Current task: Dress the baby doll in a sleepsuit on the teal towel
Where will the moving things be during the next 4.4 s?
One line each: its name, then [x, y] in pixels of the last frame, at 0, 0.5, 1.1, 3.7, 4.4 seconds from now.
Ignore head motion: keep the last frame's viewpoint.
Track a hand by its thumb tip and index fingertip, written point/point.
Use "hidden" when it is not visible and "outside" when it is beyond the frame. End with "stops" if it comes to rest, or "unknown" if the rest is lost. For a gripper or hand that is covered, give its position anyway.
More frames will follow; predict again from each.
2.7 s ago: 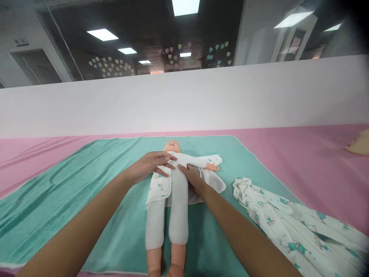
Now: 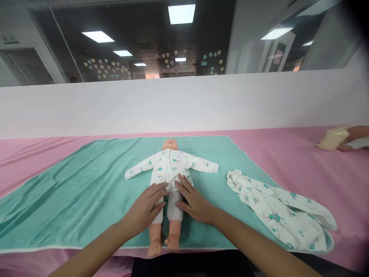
white printed sleepsuit pants: [280, 209] [280, 209] [276, 233] hidden hidden
left hand: [164, 200]/[171, 191] [164, 182]/[157, 173] [174, 236]/[176, 199] unknown
right hand: [179, 204]/[177, 181] [213, 210]/[206, 198] [234, 197]/[231, 198] unknown

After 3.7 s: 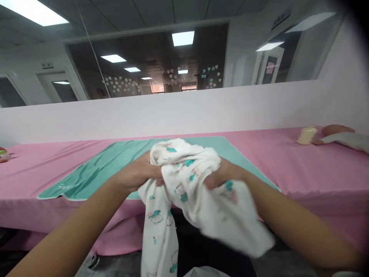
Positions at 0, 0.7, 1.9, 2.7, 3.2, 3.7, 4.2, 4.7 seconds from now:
baby doll: [179, 155] [179, 155] [179, 155] [181, 163] stops
white printed sleepsuit pants: [187, 189] [182, 184] [187, 170] [183, 195] [184, 190] [183, 185] [182, 182] [181, 173]
left hand: [172, 179]/[177, 169] [178, 153]/[180, 149] unknown
right hand: [201, 183]/[182, 171] [193, 193]/[180, 185] [185, 167]/[182, 167] [190, 185]/[194, 185] [193, 179]/[190, 174] [196, 178]/[195, 175] [199, 176]/[198, 174] [190, 163]/[188, 166]

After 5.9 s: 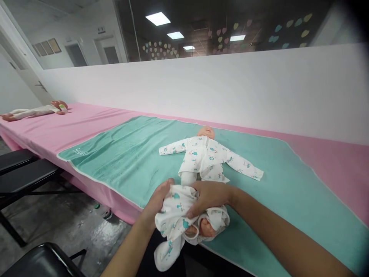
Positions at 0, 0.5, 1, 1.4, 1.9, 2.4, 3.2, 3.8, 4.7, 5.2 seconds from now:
white printed sleepsuit pants: [184, 215] [183, 213] [187, 215] [187, 220] [188, 220] [189, 211] [192, 207] [190, 214] [194, 216] [195, 211]
left hand: [173, 187]/[176, 191] [173, 191]/[179, 184] [173, 202]/[184, 189] [173, 191]/[182, 189] [172, 195]/[182, 191] [180, 200]/[185, 188] [181, 205]/[182, 180] [186, 220]/[182, 195] [186, 223]/[174, 200] [185, 220]/[180, 182]
right hand: [191, 218]/[185, 208] [194, 201]/[186, 194] [190, 194]/[185, 193] [188, 221]/[180, 212] [192, 224]/[186, 219] [189, 202]/[182, 200] [189, 203]/[182, 196] [192, 219]/[184, 208] [189, 212]/[185, 207] [194, 214]/[183, 199]

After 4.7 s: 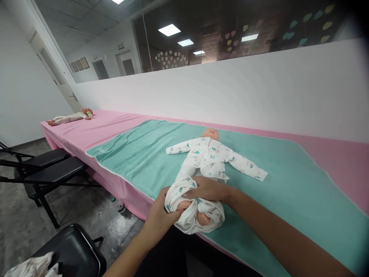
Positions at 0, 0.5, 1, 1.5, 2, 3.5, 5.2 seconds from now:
baby doll: [204, 167] [204, 167] [204, 166] [200, 159] [200, 159] [205, 160] [202, 158]
white printed sleepsuit top: [208, 155] [208, 155] [208, 155] [208, 155] [202, 151] [207, 146] [207, 146]
white printed sleepsuit pants: [192, 205] [193, 200] [192, 196] [193, 190] [193, 190] [194, 189] [199, 185]
left hand: [184, 208]/[176, 189] [183, 204]/[181, 174] [174, 190]/[176, 180] [186, 161]/[189, 155] [179, 148]/[178, 152] [196, 162]/[199, 151] [193, 152]/[195, 155]
right hand: [185, 197]/[184, 194] [190, 199]/[182, 188] [194, 179]/[196, 177] [199, 164]/[196, 170] [202, 164]/[202, 158] [216, 171]/[213, 165] [218, 162]/[215, 159]

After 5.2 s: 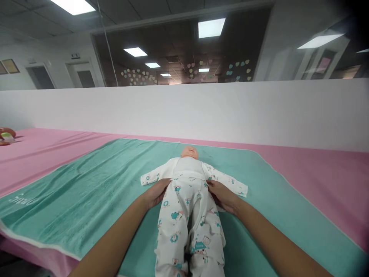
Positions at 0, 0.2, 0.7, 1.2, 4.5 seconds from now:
white printed sleepsuit pants: [190, 225] [190, 225] [191, 225] [189, 221] [186, 210]
left hand: [177, 182]/[180, 185] [181, 187]/[185, 184] [176, 183]/[175, 179] [176, 169]/[177, 171] [182, 176]/[184, 177]
right hand: [206, 189]/[201, 184] [205, 192]/[199, 186] [210, 187]/[205, 186] [204, 172]/[202, 174] [207, 178]/[204, 180]

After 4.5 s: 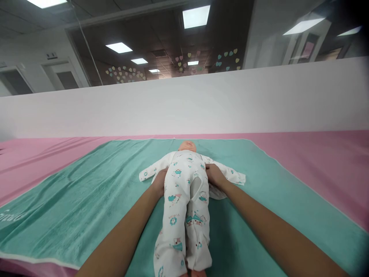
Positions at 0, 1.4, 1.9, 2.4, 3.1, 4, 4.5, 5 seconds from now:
left hand: [178, 171]/[181, 172] [169, 160]/[172, 158] [171, 168]/[174, 157] [171, 164]/[172, 163] [169, 165]/[169, 167] [173, 170]/[164, 177] [166, 176]/[161, 183] [158, 275]/[161, 274]
right hand: [204, 170]/[201, 173] [201, 161]/[198, 161] [205, 167]/[204, 170] [204, 174]/[201, 172] [209, 165]/[207, 168] [193, 168]/[197, 174] [187, 192]/[187, 191] [171, 262]/[176, 261]

